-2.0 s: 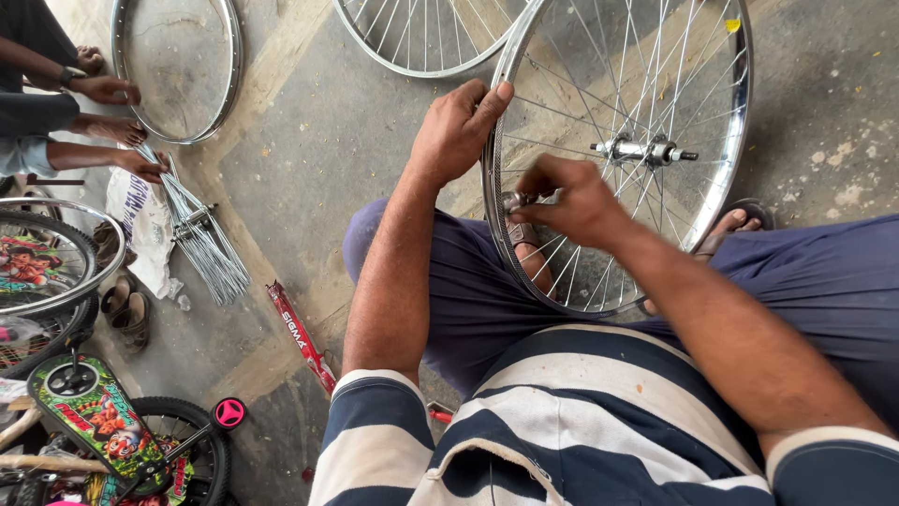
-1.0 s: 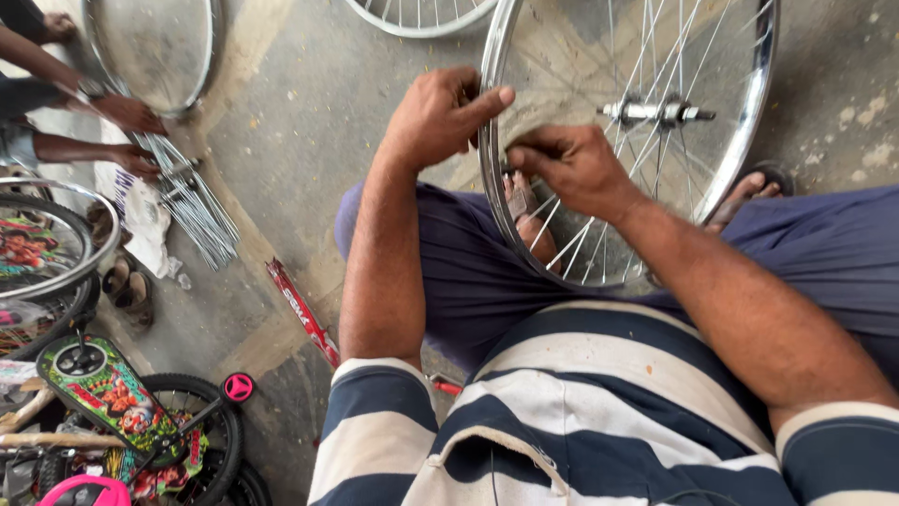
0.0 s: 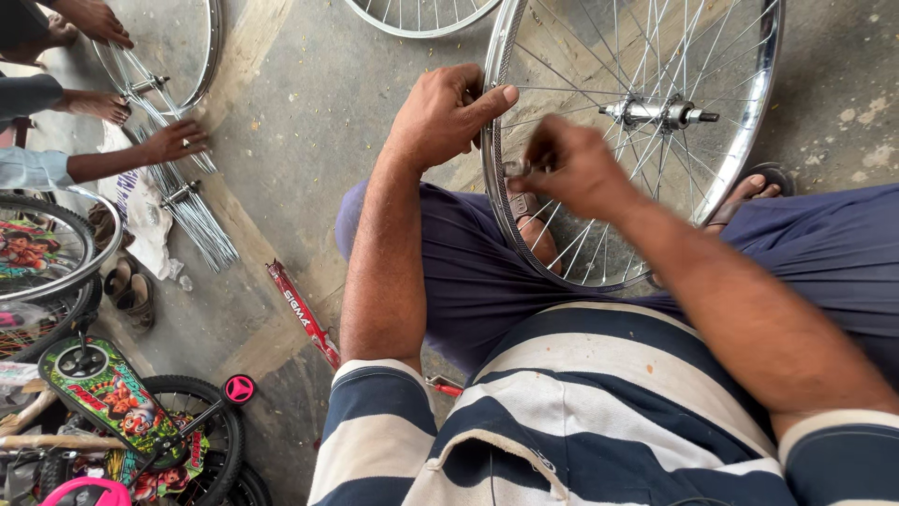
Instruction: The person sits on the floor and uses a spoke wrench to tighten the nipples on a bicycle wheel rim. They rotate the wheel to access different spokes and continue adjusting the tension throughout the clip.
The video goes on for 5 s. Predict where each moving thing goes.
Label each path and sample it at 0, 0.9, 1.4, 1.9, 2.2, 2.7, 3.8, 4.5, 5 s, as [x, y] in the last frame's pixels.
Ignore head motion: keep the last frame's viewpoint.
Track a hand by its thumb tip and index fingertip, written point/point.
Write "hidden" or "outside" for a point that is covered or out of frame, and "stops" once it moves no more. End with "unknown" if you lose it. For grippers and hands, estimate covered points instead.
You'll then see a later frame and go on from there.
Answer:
left hand: [515, 90]/[486, 112] [488, 49]/[486, 111] [493, 53]/[488, 107] [495, 49]/[485, 107] [498, 41]/[490, 95] [515, 64]/[484, 19] [507, 73]/[483, 77] [486, 48]/[484, 83] [486, 59]/[477, 92]
right hand: [511, 182]/[522, 161] [508, 186]/[504, 162] [514, 189]/[529, 161] [511, 185]/[514, 145] [528, 171]/[518, 157] [526, 200]/[528, 188] [506, 185]/[515, 153] [504, 180]/[507, 155] [504, 182]/[508, 147]

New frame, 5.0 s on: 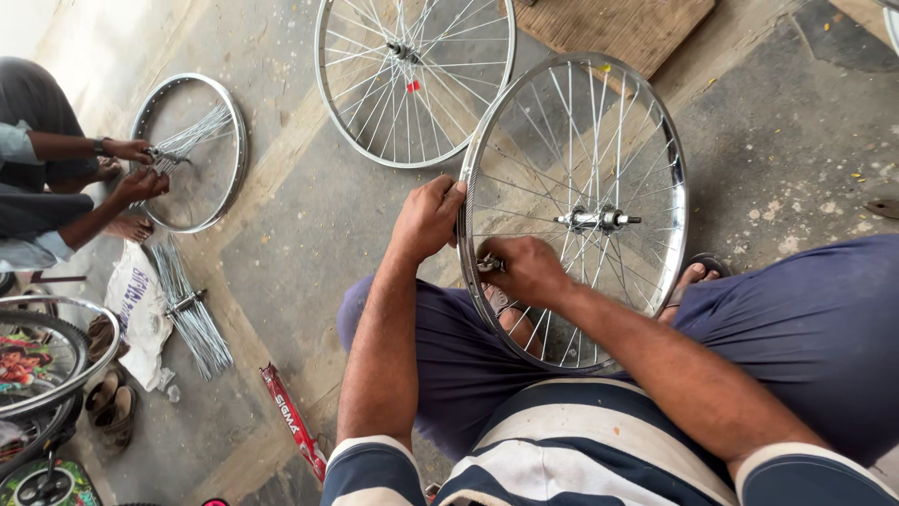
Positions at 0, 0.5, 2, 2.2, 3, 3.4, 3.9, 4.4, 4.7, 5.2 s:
left hand: [463, 182]/[457, 205] [466, 183]/[459, 203] [481, 192]/[458, 185] [476, 201]/[459, 212] [481, 195]/[462, 212] [482, 195]/[462, 211] [482, 194]/[463, 209] [483, 193]/[464, 210] [483, 194]/[465, 210] [487, 188]/[467, 206]
right hand: [485, 277]/[486, 248] [486, 284]/[481, 251] [505, 281]/[505, 266] [493, 274]/[494, 259] [494, 282]/[503, 259] [495, 282]/[502, 252] [488, 283]/[487, 262] [493, 279]/[501, 261] [491, 275]/[496, 262] [501, 278]/[500, 261]

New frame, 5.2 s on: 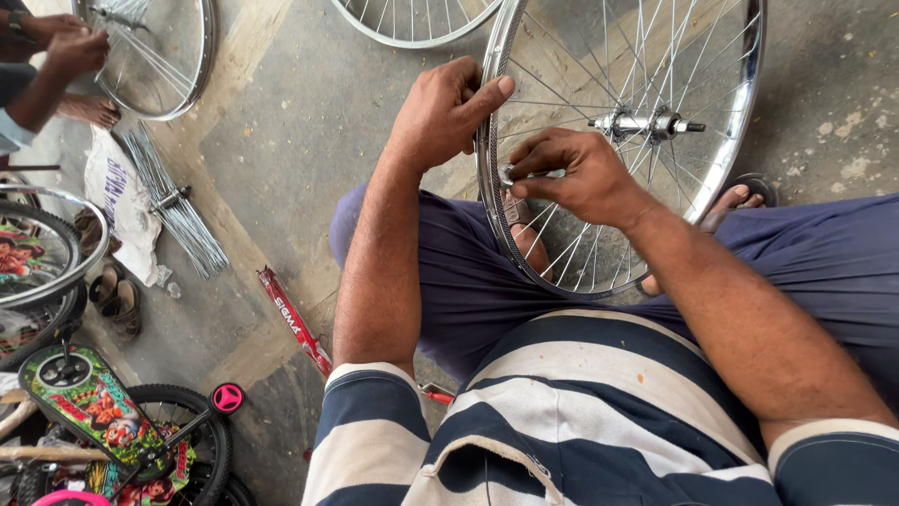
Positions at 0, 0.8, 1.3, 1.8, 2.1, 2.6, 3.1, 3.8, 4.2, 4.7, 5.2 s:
small round metal spoke wrench: [507, 176] [526, 157] [506, 170] [509, 172] [504, 175] [507, 172] [513, 175] [506, 175] [513, 177] [512, 175] [529, 176]
left hand: [511, 81]/[483, 104] [503, 99]/[472, 91] [507, 102]/[481, 107] [507, 94]/[479, 111] [506, 96]/[477, 115] [509, 92]/[479, 110] [496, 65]/[480, 112] [497, 71]/[479, 113] [500, 72]/[481, 114] [501, 65]/[481, 107] [504, 89]/[470, 78]
right hand: [517, 194]/[516, 174] [525, 181]/[527, 159] [504, 186]/[506, 170] [502, 189]/[512, 161] [509, 190]/[511, 170] [510, 187]/[512, 172] [506, 190]/[514, 163] [504, 195]/[510, 175] [503, 193]/[507, 167] [506, 191]/[507, 158] [523, 190]/[522, 174]

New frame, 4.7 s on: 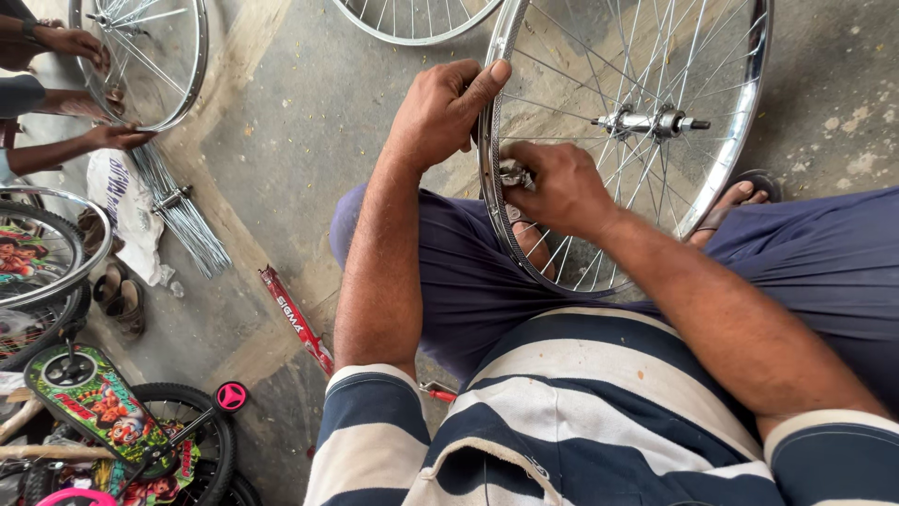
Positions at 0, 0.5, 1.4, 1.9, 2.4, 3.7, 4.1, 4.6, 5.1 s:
chrome spoked bicycle wheel: [636, 122] [633, 124] [636, 122] [634, 123] [634, 124] [632, 125] [636, 120] [718, 95] [860, 37]
small round metal spoke wrench: [514, 174] [531, 176] [511, 176] [514, 177] [513, 175] [508, 177] [541, 139] [811, 76] outside
left hand: [502, 63]/[482, 105] [505, 87]/[471, 76] [502, 80]/[476, 109] [500, 81]/[478, 107] [501, 81]/[477, 109] [488, 54]/[480, 98] [501, 52]/[478, 94] [710, 58]/outside outside
right hand: [508, 191]/[509, 157] [524, 190]/[524, 173] [505, 193]/[512, 175] [511, 192]/[516, 163] [501, 197]/[501, 168] [515, 183]/[507, 164] [540, 155]/[544, 138] [805, 110]/[842, 80] outside

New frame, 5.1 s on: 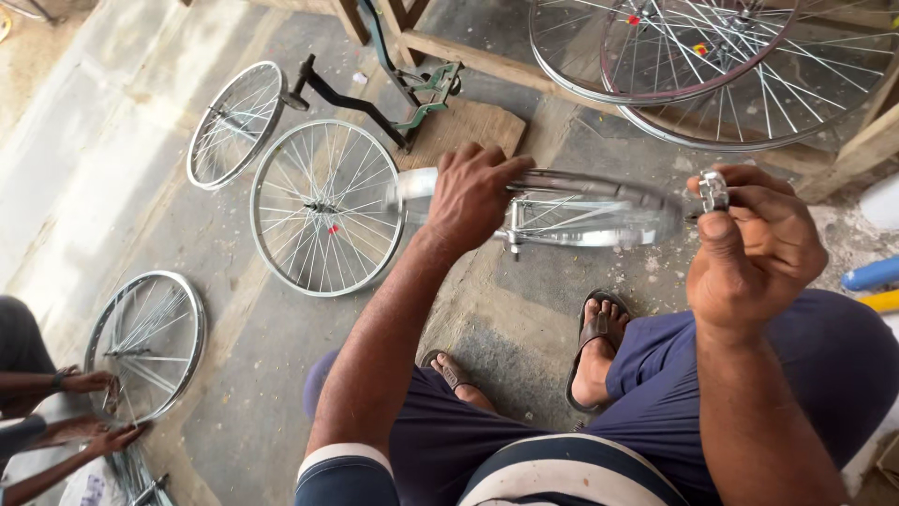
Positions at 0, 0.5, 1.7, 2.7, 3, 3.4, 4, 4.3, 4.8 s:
chrome spoked bicycle wheel: [534, 208] [505, 219] [489, 289] [485, 285] stops
small round metal spoke wrench: [714, 191] [618, 204] [427, 328] [418, 352] [416, 352] [416, 352] [425, 357] [427, 356] [425, 346]
left hand: [514, 184]/[531, 161] [490, 236]/[471, 202] [401, 310]/[399, 319] [395, 266]/[385, 264] [393, 267]/[383, 264] [396, 268]/[384, 267] [397, 268]/[387, 266] [398, 264]/[389, 265] [397, 265]/[380, 254]
right hand: [712, 216]/[729, 192] [619, 226]/[633, 204] [432, 333]/[425, 331] [415, 369]/[418, 352] [411, 368]/[417, 356] [416, 369]/[416, 353] [424, 376]/[417, 349] [425, 369]/[418, 344] [430, 362]/[426, 349]

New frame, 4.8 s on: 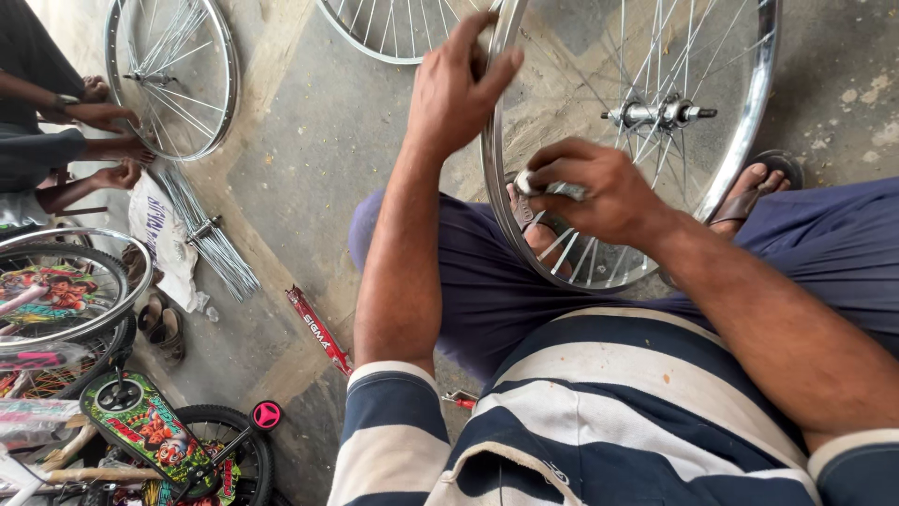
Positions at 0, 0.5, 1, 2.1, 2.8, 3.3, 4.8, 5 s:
left hand: [521, 50]/[495, 20] [506, 117]/[486, 91] [521, 114]/[496, 91] [508, 203]/[511, 164] [505, 198]/[513, 177] stops
right hand: [529, 205]/[528, 186] [515, 187]/[508, 177] [526, 195]/[514, 181] [547, 190]/[541, 175] [539, 191]/[536, 180] [525, 201]/[519, 193] [533, 216]/[525, 184] [530, 211]/[531, 192]

